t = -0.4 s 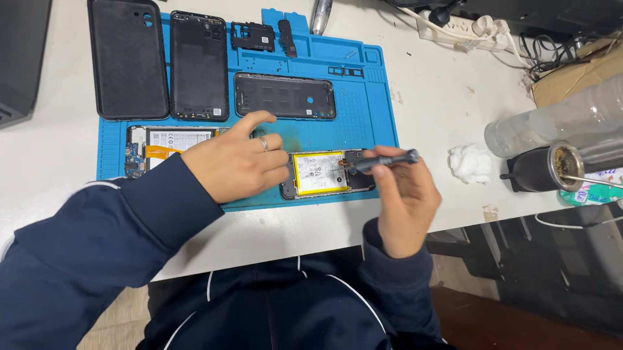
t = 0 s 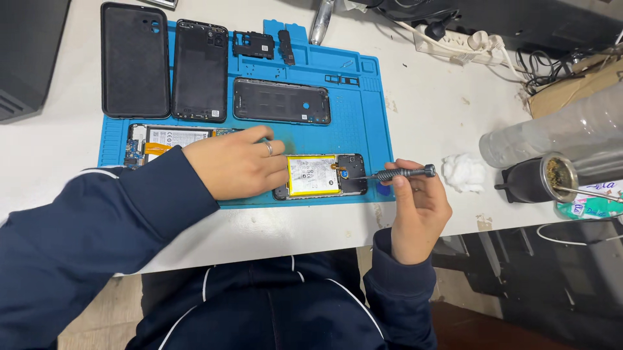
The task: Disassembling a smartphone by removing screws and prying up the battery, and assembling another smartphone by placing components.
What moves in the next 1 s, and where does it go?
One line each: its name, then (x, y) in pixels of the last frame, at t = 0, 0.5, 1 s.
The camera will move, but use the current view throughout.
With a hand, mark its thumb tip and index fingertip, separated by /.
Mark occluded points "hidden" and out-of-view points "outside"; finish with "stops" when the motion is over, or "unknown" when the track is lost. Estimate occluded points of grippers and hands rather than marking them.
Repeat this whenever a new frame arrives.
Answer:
left hand: (276, 177)/(279, 174) (282, 170)/(284, 164) (319, 114)/(313, 116)

